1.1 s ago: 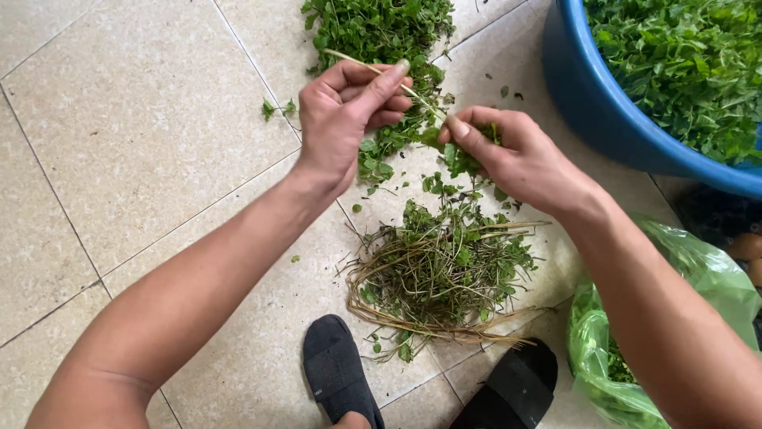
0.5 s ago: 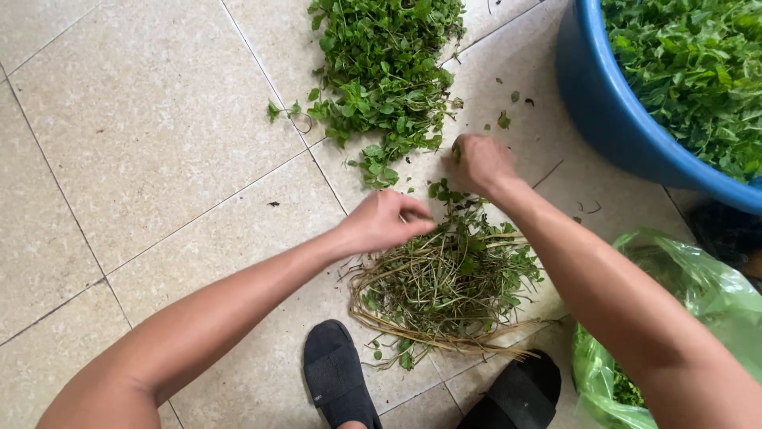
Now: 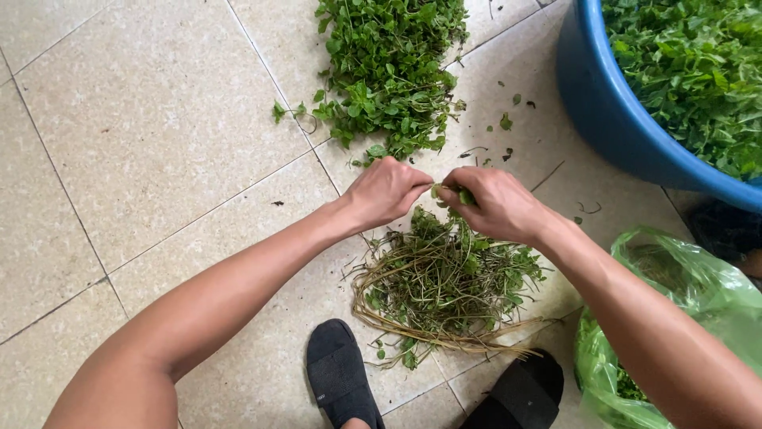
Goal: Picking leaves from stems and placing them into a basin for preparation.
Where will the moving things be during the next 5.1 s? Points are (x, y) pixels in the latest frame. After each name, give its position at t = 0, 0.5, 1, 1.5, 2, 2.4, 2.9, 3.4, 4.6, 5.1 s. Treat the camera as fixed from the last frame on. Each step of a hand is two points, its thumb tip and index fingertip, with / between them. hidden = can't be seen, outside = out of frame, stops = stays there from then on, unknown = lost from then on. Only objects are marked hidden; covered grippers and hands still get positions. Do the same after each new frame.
handful of green leaves: (458, 195) (506, 181) (521, 180) (516, 177) (534, 168) (503, 151) (663, 126) (510, 162) (545, 173) (505, 143)
leafy herb sprig: hidden hidden (418, 139) (408, 143) (430, 154) (452, 186) (430, 170) (464, 144) hidden hidden
thin-stemmed herb sprig: hidden hidden hidden hidden hidden hidden hidden hidden (413, 107) (461, 146)
left hand: (420, 183)/(423, 190) (412, 203)/(404, 225) (408, 122)/(410, 121) (408, 123)/(406, 118) (426, 149)/(428, 148) (466, 168)/(469, 164) (453, 153)/(452, 152) (467, 117)/(472, 114) (408, 98)/(407, 91) (459, 139)/(467, 133)
right hand: (440, 197)/(452, 197) (500, 151)/(490, 167) (525, 132)/(510, 147) (494, 130)/(487, 151) (506, 129)/(509, 135) (466, 162)/(454, 139) (636, 79)/(620, 91) (485, 132)/(465, 136) (544, 123)/(529, 147) (492, 117)/(475, 110)

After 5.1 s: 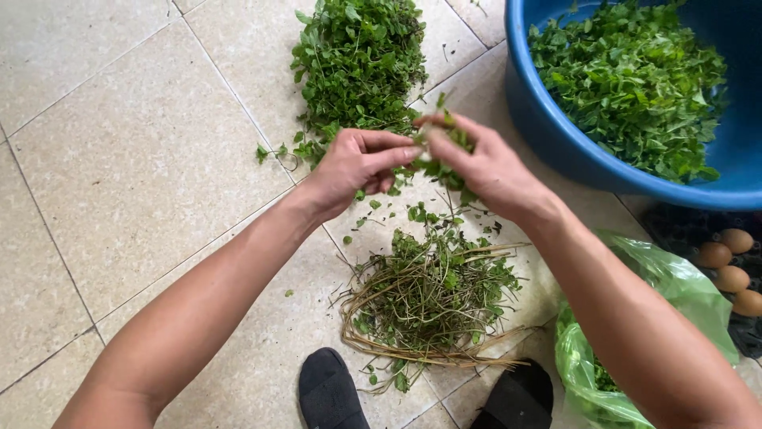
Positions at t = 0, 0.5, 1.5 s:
handful of green leaves: (445, 155) (501, 134) hidden
thin-stemmed herb sprig: (411, 161) (427, 175) (426, 145)
left hand: (408, 156)/(416, 151) (424, 163)/(427, 164) (418, 140)/(431, 140)
right hand: (430, 134)/(418, 131) (471, 123)/(472, 133) (439, 141)/(436, 167)

